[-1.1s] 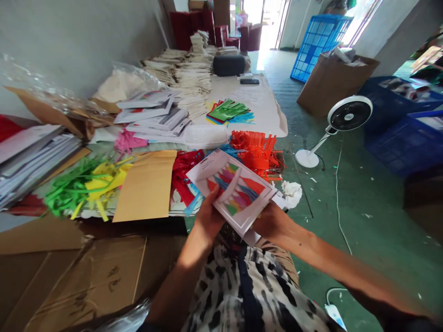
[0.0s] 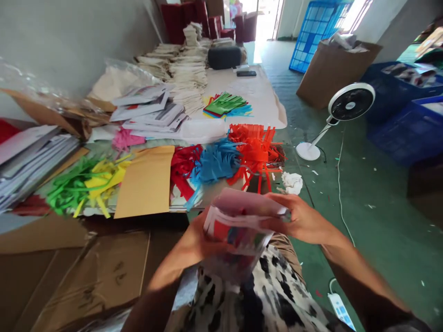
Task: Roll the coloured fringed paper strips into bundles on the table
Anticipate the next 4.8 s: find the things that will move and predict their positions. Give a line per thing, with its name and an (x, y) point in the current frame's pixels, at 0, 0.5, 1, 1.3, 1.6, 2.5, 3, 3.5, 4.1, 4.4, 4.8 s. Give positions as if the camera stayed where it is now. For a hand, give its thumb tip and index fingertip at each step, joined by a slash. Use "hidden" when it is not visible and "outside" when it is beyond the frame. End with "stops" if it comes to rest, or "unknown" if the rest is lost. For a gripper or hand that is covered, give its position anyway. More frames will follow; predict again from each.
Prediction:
packet printed with a tassel garland: (239, 234) (233, 229) (238, 236) (230, 229) (232, 236) (234, 240) (235, 242) (234, 245) (236, 250) stops
left hand: (235, 253)/(231, 213) (243, 241)/(236, 234) (242, 238)/(237, 231) (227, 226)/(227, 218) (231, 230)/(228, 225) (225, 237)/(224, 223) (208, 221)/(208, 218) (211, 217)/(206, 220) (215, 216)/(217, 212) (215, 216)/(217, 214) (217, 216)/(221, 216)
right hand: (262, 222)/(253, 206) (236, 229)/(228, 214) (234, 224)/(222, 216) (245, 211)/(252, 179) (243, 222)/(241, 214) (255, 223)/(254, 207) (260, 224)/(258, 213) (261, 217)/(257, 216) (254, 214)/(253, 215) (256, 216)/(248, 214) (258, 219)/(250, 215)

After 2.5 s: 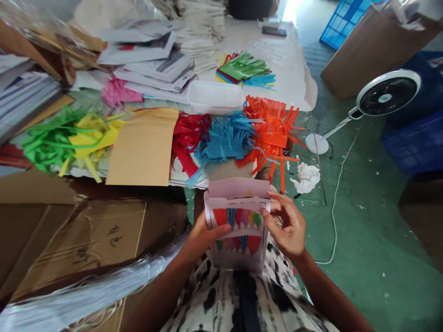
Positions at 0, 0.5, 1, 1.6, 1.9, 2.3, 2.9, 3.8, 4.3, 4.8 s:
packet printed with a tassel garland: (238, 226) (240, 230) (240, 234) (242, 239) (241, 241) (243, 242) (241, 241) (238, 242) stops
left hand: (230, 222)/(227, 206) (213, 204)/(213, 199) (217, 200)/(211, 202) (222, 199)/(225, 196) (222, 200)/(224, 197) (225, 200)/(229, 201) (219, 202)/(222, 205) (245, 207)/(251, 200) (246, 212)/(256, 201) (243, 212)/(255, 207)
right hand: (264, 213)/(266, 196) (269, 215)/(269, 203) (272, 208)/(270, 207) (268, 204)/(265, 205) (269, 207)/(260, 203) (271, 211)/(261, 204) (267, 209)/(259, 205) (255, 219)/(261, 198) stops

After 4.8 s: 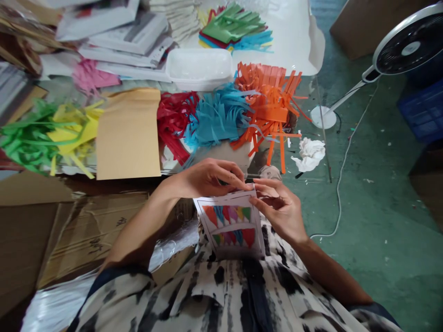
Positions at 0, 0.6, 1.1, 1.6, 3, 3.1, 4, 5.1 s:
left hand: (237, 197)/(250, 191) (236, 187)/(252, 185) (235, 191)/(249, 185) (232, 190)/(249, 183) (246, 194)/(253, 196) (244, 197)/(253, 197) (239, 197)/(251, 190) (243, 190)/(244, 193)
right hand: (251, 200)/(254, 182) (250, 199)/(252, 182) (251, 200)/(255, 182) (252, 198)/(253, 181) (250, 202)/(251, 185) (250, 204)/(250, 186) (250, 199)/(248, 185) (246, 196)/(246, 185)

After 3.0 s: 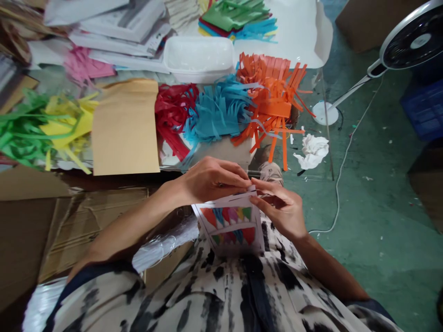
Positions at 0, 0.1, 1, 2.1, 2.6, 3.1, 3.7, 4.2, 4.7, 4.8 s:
packet printed with a tassel garland: (231, 225) (230, 227) (230, 224) (227, 221) (225, 223) (232, 219) (229, 221) (222, 224) (226, 206) (227, 202)
left hand: (247, 192)/(255, 193) (246, 195)/(255, 195) (241, 194)/(253, 188) (244, 187)/(246, 191) (245, 187)/(245, 188) (243, 193)/(249, 184) (240, 191)/(243, 189) (237, 190)/(233, 187) (234, 181)/(222, 182) (233, 180)/(219, 185)
right hand: (252, 200)/(252, 182) (251, 201)/(251, 183) (252, 197)/(249, 182) (247, 193)/(247, 183) (248, 194)/(245, 181) (255, 192)/(253, 179) (254, 191)/(249, 185) (246, 189)/(239, 185) (241, 195)/(240, 175) (243, 197)/(240, 177)

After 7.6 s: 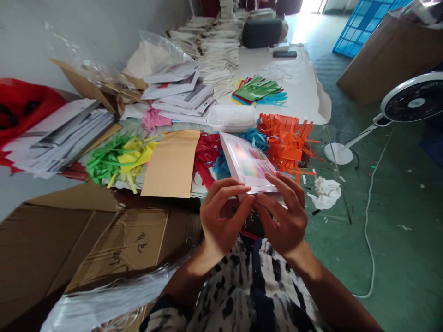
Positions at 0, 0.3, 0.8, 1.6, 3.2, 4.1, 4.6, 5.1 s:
packet printed with a tassel garland: (249, 165) (250, 162) (248, 165) (251, 170) (248, 203) (242, 216) (258, 221) (270, 182)
tan paper sheet: (170, 164) (170, 164) (170, 164) (170, 164) (170, 164) (170, 164) (170, 164) (180, 167)
left hand: (251, 198)/(251, 189) (251, 198)/(253, 192) (240, 176)/(235, 171) (251, 183)/(250, 182) (235, 229)/(215, 170) (234, 199)/(229, 193) (219, 174)/(221, 160) (176, 136)/(177, 130)
right hand: (258, 200)/(253, 197) (256, 200)/(250, 200) (256, 202)/(249, 201) (261, 208)/(265, 200) (281, 200)/(265, 175) (264, 196)/(258, 186) (276, 167)/(271, 163) (264, 139)/(265, 127)

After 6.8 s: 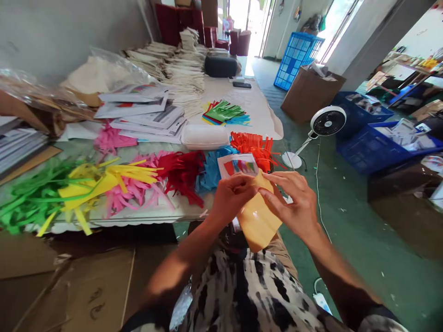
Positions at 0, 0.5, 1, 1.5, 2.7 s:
tan paper sheet: (259, 217) (270, 221) (265, 225) (265, 220) (259, 223)
left hand: (263, 188)/(258, 187) (268, 198)/(258, 208) (263, 204)/(258, 214) (260, 204)/(252, 213) (254, 209)/(250, 216)
right hand: (261, 191)/(262, 178) (267, 195)/(261, 186) (268, 196)/(260, 195) (264, 204)/(259, 196) (263, 204)/(256, 196)

